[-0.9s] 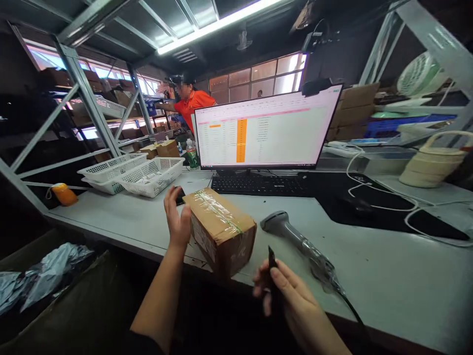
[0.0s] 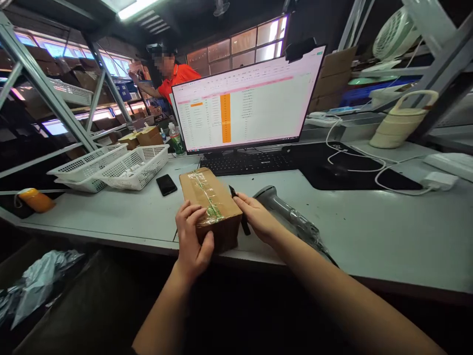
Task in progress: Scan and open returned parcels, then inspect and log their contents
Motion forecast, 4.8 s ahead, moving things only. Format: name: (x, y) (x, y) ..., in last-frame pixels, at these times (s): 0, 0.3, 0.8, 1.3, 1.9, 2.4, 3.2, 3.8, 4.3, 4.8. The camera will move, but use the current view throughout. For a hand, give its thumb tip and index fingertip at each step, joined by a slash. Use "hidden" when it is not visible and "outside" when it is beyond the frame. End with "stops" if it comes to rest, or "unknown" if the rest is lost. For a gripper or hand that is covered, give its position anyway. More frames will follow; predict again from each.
black utility knife: (241, 213) (256, 220) (297, 240) (315, 232) (298, 239) (303, 244) (336, 245) (312, 252) (345, 260) (265, 252)
left hand: (207, 228)/(202, 207) (208, 225)/(209, 207) (203, 220)/(211, 210) (213, 220)/(212, 210) (209, 220)/(213, 210) (209, 221)/(213, 211) (210, 220)/(213, 212) (209, 219)/(213, 204) (217, 221)/(222, 209) (176, 181)/(176, 176)
right hand: (231, 194)/(222, 198) (251, 223)/(233, 213) (239, 230)/(223, 225) (249, 221)/(235, 216) (238, 229)/(225, 223) (238, 228)/(225, 224) (258, 219)/(245, 216) (240, 227)/(229, 221) (273, 215)/(261, 203) (256, 230)/(248, 223)

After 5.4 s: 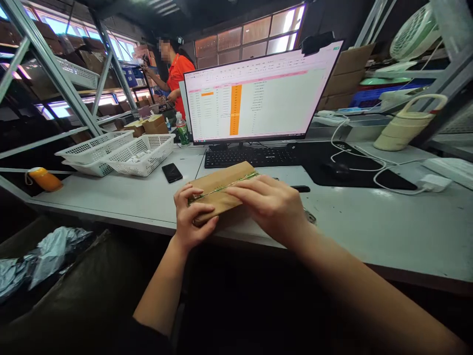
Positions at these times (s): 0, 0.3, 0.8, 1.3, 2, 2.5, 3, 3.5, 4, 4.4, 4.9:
small taped brown cardboard box: (220, 193) (220, 191) (222, 190) (232, 198) (229, 201) (230, 200) (224, 203) (224, 205) (222, 203) (222, 196) (224, 197)
black utility knife: (297, 188) (279, 195) (289, 194) (309, 189) (338, 182) (389, 201) (341, 197) stops
left hand: (214, 212)/(210, 208) (217, 222)/(213, 217) (220, 225)/(216, 220) (221, 227)/(218, 223) (228, 230)/(225, 226) (204, 199)/(208, 196) (221, 182)/(223, 173) (218, 181)/(222, 175) (216, 171)/(220, 169) (202, 162)/(211, 161) (210, 172)/(212, 179)
right hand: (243, 194)/(229, 190) (220, 203)/(215, 203) (224, 204)/(227, 210) (285, 183)/(271, 183) (262, 192)/(256, 198) (326, 185)/(318, 185) (236, 194)/(235, 183) (233, 200)/(233, 187) (231, 194)/(227, 175) (249, 206)/(242, 205) (238, 172)/(228, 164)

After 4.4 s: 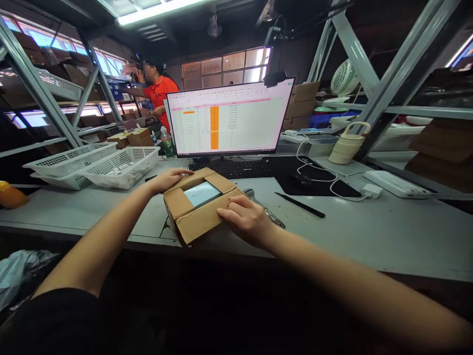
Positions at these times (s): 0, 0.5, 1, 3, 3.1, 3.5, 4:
small taped brown cardboard box: (201, 207) (203, 208) (207, 202) (134, 221) (133, 218) (112, 213) (117, 212)
gray barcode scanner: (266, 210) (266, 210) (266, 210) (266, 210) (266, 210) (256, 210) (250, 195)
light blue product box: (202, 194) (202, 194) (202, 194) (198, 203) (198, 204) (199, 209) (199, 209)
left hand: (182, 175)/(191, 173) (189, 185)/(190, 191) (166, 189)/(174, 198) (121, 203)/(103, 212) (122, 205)/(114, 208) (114, 197)/(109, 200) (105, 196)/(108, 196)
right hand: (223, 216)/(218, 215) (215, 184)/(207, 176) (230, 177)/(217, 167) (216, 186)/(210, 190) unknown

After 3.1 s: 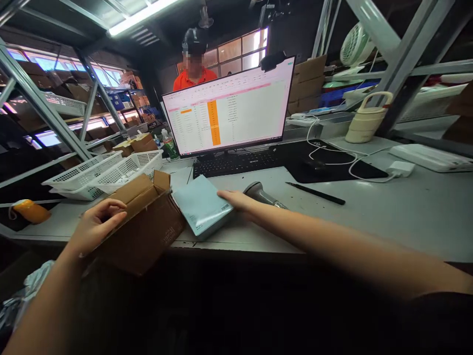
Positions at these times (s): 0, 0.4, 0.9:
small taped brown cardboard box: (139, 225) (119, 221) (124, 219)
gray barcode scanner: (262, 195) (261, 205) (247, 193)
left hand: (126, 213)/(120, 217) (119, 205)/(115, 209) (112, 205)/(114, 205)

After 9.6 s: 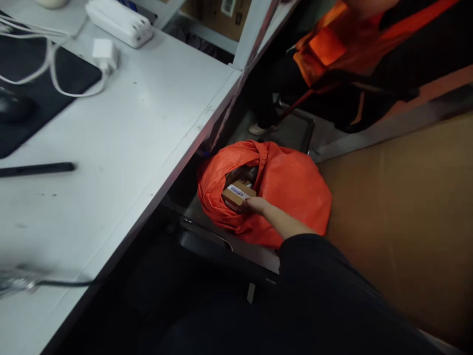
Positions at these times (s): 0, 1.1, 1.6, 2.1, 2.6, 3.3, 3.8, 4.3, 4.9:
gray barcode scanner: (9, 282) (9, 282) (9, 282) (9, 282) outside hidden hidden hidden outside

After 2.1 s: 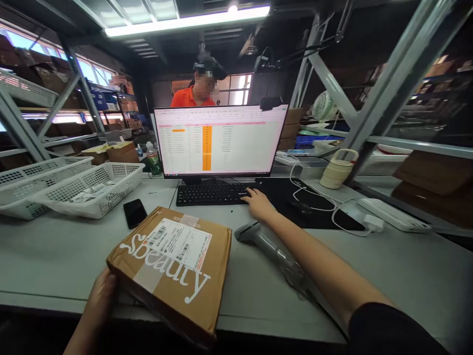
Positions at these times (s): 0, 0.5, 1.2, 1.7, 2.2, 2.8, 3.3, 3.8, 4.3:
black utility knife: (305, 242) (305, 242) (305, 242) (305, 242) (305, 242) hidden hidden hidden (293, 232)
gray barcode scanner: (272, 248) (255, 245) hidden (123, 245) (222, 237) (248, 235) stops
cardboard parcel with white beauty lettering: (207, 272) (182, 264) (183, 266) (182, 268) (183, 269) (173, 267) (174, 265) (175, 263) (175, 261)
right hand: (251, 206)/(240, 200) (255, 240)/(253, 218) (189, 235)/(183, 218) (227, 216)/(216, 206) unknown

